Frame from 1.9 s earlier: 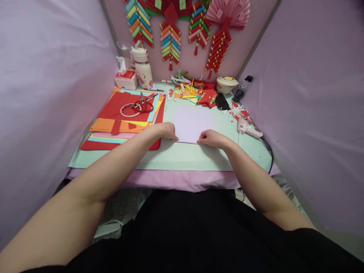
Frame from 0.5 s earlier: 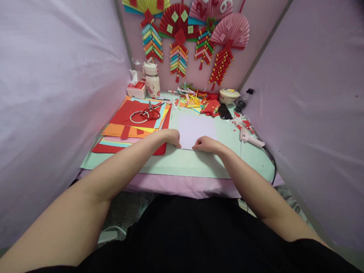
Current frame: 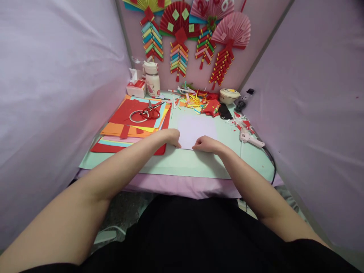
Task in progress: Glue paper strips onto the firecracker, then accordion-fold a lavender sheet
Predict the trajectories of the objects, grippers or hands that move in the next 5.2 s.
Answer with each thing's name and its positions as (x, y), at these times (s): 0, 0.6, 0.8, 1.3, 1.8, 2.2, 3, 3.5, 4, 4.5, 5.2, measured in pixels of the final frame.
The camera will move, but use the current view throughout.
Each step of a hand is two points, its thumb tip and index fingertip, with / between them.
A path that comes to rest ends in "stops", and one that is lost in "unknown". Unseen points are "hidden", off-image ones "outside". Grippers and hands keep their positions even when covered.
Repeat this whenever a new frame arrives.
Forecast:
left hand: (181, 149)/(176, 144) (181, 149)/(176, 145) (179, 149)/(174, 143) (203, 160)/(196, 141) (204, 161)/(197, 141) (205, 163)/(202, 144) (205, 162)/(202, 144) unknown
right hand: (193, 149)/(195, 150) (193, 149)/(195, 149) (193, 149)/(195, 150) (197, 148)/(199, 151) (207, 148)/(210, 151) (213, 149)/(216, 150) (215, 149)/(218, 149) (215, 149)/(221, 150) (216, 149)/(223, 151) (216, 149)/(222, 150) (207, 156)/(203, 147)

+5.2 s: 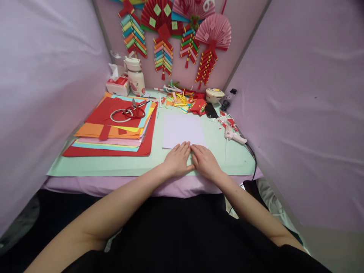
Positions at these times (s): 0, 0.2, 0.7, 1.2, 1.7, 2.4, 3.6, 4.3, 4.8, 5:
left hand: (196, 165)/(192, 146) (196, 164)/(192, 146) (189, 168)/(183, 147) (187, 167)/(182, 147) (179, 165)/(172, 146) (180, 160)/(173, 148) (186, 130)/(181, 132) (179, 128)/(173, 131) (169, 132)/(170, 135) (164, 133)/(165, 136)
right hand: (194, 154)/(189, 146) (193, 157)/(191, 147) (191, 157)/(190, 146) (188, 157)/(186, 148) (195, 158)/(196, 149) (203, 151)/(202, 149) (190, 129)/(196, 132) (199, 129)/(201, 132) (206, 133)/(202, 135) (206, 134)/(208, 138)

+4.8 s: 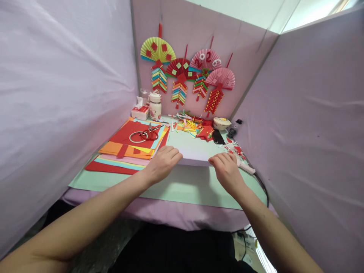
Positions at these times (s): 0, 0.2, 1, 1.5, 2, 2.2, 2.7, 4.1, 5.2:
lavender paper sheet: (195, 154) (194, 154) (191, 157) (197, 157) (221, 161) (227, 144) (190, 156) (195, 159) (191, 156)
left hand: (179, 157)/(179, 159) (174, 158)/(175, 160) (167, 166)/(170, 167) (176, 177)/(180, 175) (182, 186)/(183, 189) (184, 188)/(183, 191) (191, 179)/(192, 178) (181, 170)/(179, 173) (183, 172)/(181, 169)
right hand: (213, 161)/(209, 163) (213, 162)/(214, 166) (218, 171)/(218, 173) (200, 191)/(205, 200) (216, 170)/(219, 183) (214, 166)/(215, 173) (197, 179)/(198, 181) (210, 177)/(211, 181) (197, 173)/(198, 175)

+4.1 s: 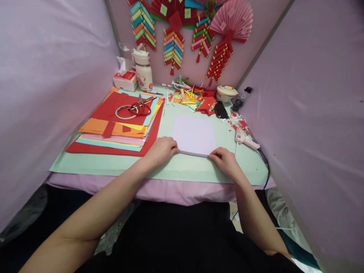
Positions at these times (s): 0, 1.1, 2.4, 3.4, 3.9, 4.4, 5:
left hand: (179, 148)/(176, 151) (180, 150)/(179, 147) (176, 148)/(169, 147) (176, 149)/(168, 145) (176, 149)/(169, 145) (176, 148)/(167, 145) (175, 147)/(164, 141)
right hand: (210, 155)/(211, 158) (197, 151)/(197, 153) (207, 152)/(210, 156) (209, 152)/(212, 155) (208, 154)/(214, 156) (208, 153)/(214, 156) (210, 152)/(217, 155)

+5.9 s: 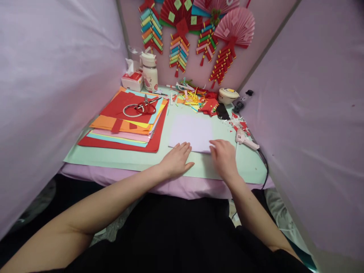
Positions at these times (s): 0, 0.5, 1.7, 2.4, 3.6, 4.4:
lavender paper sheet: (192, 133) (192, 134) (193, 135) (193, 131) (191, 124) (192, 123)
left hand: (193, 164)/(191, 148) (193, 164)/(192, 149) (182, 162)/(177, 147) (191, 147)/(189, 147) (186, 134)/(185, 135) (182, 130)/(177, 131)
right hand: (210, 148)/(208, 144) (196, 159)/(191, 150) (209, 161)/(208, 153) (205, 149)/(205, 145) (195, 134)/(198, 138) (203, 133)/(202, 135)

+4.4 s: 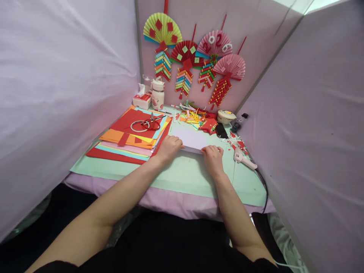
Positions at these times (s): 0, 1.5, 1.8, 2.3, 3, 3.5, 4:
left hand: (184, 146)/(179, 147) (172, 138)/(174, 140) (171, 138)/(175, 140) (186, 148)/(188, 138) (193, 148)/(191, 149) (184, 142)/(185, 145) (176, 137)/(177, 140)
right hand: (203, 149)/(202, 152) (213, 147)/(210, 149) (215, 149)/(210, 148) (215, 148)/(211, 148) (198, 149)/(195, 150) (207, 148)/(206, 150) (213, 147)/(212, 149)

